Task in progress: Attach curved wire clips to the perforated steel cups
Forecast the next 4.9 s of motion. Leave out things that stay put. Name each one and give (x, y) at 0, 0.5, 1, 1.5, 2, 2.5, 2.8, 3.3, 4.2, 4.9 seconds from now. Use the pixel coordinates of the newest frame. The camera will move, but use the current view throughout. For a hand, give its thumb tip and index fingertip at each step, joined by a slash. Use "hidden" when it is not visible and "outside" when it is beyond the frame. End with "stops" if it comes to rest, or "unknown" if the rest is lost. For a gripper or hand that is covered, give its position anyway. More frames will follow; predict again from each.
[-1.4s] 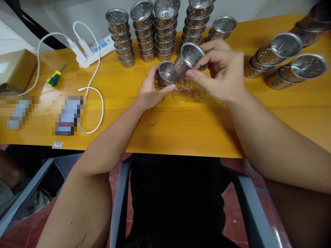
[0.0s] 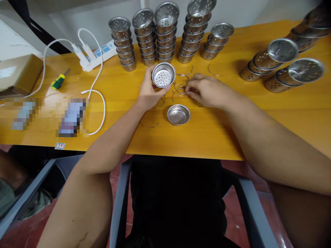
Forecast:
perforated steel cup: (163, 76) (164, 76) (166, 80) (164, 82) (172, 86) (175, 89) (176, 90) (176, 90) (169, 88) (169, 88)
curved wire clip: (183, 91) (188, 75) (187, 74) (187, 75) (181, 77) (178, 81) (178, 83) (177, 84) (171, 92) (172, 93)
left hand: (167, 88)/(158, 67) (167, 88)/(159, 67) (171, 91)/(163, 68) (174, 91)/(161, 71) (179, 98)/(172, 76) (182, 110)/(177, 77) (183, 113)/(178, 77) (182, 112)/(178, 78) (176, 101)/(173, 79) (174, 102)/(173, 79)
right hand: (186, 92)/(184, 94) (188, 79)/(190, 80) (183, 71)/(187, 75) (188, 70)/(189, 77) (175, 76)/(178, 79) (174, 79)/(178, 82) (174, 78)/(178, 82) (173, 77)/(176, 79) (174, 98)/(179, 92) (175, 98)/(179, 93)

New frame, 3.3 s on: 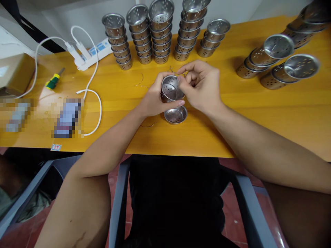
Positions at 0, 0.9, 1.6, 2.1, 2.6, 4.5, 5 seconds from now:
perforated steel cup: (172, 89) (166, 87) (166, 87) (164, 82) (165, 82) hidden hidden
curved wire clip: (173, 82) (167, 90) (168, 92) (165, 87) hidden hidden hidden
left hand: (179, 110)/(174, 76) (173, 100)/(170, 77) (171, 101)/(170, 77) (170, 98)/(167, 71) (174, 98)/(166, 70) (168, 93)/(167, 70) (171, 99)/(172, 74)
right hand: (169, 75)/(173, 78) (170, 97)/(175, 91) (171, 97)/(175, 92) (167, 92)/(170, 82) (167, 98)/(166, 91) unknown

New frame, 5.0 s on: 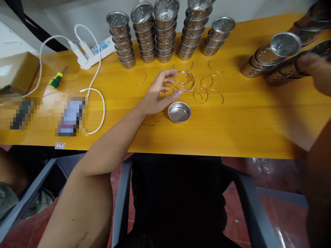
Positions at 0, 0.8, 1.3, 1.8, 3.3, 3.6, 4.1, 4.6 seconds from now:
perforated steel cup: (179, 112) (173, 88) (169, 82) (167, 78) (166, 79) (163, 80) (165, 80) (166, 80)
curved wire clip: hidden hidden hidden (183, 85) (184, 64) (181, 65) (184, 62) (176, 72)
left hand: (175, 97)/(176, 72) (178, 102)/(175, 75) (175, 94)/(167, 66) (170, 93)/(163, 63) (178, 94)/(167, 69) (176, 92)/(163, 69) unknown

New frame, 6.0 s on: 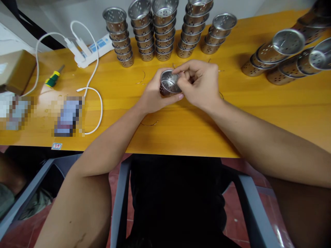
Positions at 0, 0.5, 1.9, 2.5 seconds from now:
perforated steel cup: (170, 83) (166, 82) (164, 75) (166, 77)
left hand: (181, 98)/(173, 72) (175, 90)/(172, 77) (172, 87)/(163, 58) (168, 87)/(164, 63)
right hand: (167, 75)/(170, 77) (168, 88)/(177, 85) (175, 80)/(168, 73) (167, 91)/(159, 80)

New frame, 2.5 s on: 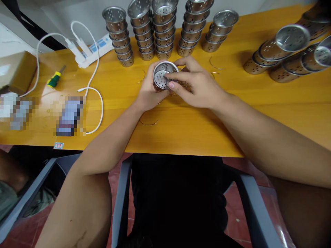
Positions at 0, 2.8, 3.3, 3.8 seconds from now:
perforated steel cup: (165, 76) (308, 27) stops
perforated steel cup: (225, 21) (225, 21) (219, 28) (214, 35)
short stack of perforated steel cups: (213, 41) (213, 41) (204, 50) (198, 56)
right hand: (167, 90)/(160, 80) (243, 48)/(246, 6) unknown

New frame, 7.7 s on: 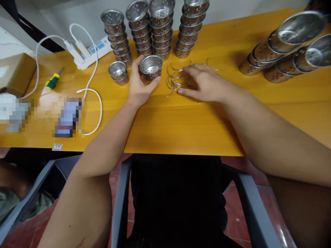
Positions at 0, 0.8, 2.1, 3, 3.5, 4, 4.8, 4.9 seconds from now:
perforated steel cup: (151, 69) (153, 70) (163, 75) (170, 82) stops
curved wire clip: hidden (179, 88) (180, 69) (175, 76) (172, 87) stops
left hand: (157, 79)/(143, 53) (161, 78)/(148, 52) (170, 85)/(161, 64) (176, 96)/(172, 71) (176, 97)/(172, 71) (178, 97)/(171, 72) stops
right hand: (177, 91)/(176, 75) (178, 85)/(179, 88) (173, 71)/(182, 74) (170, 74)/(175, 77) (169, 74)/(176, 77) (169, 75)/(174, 77) stops

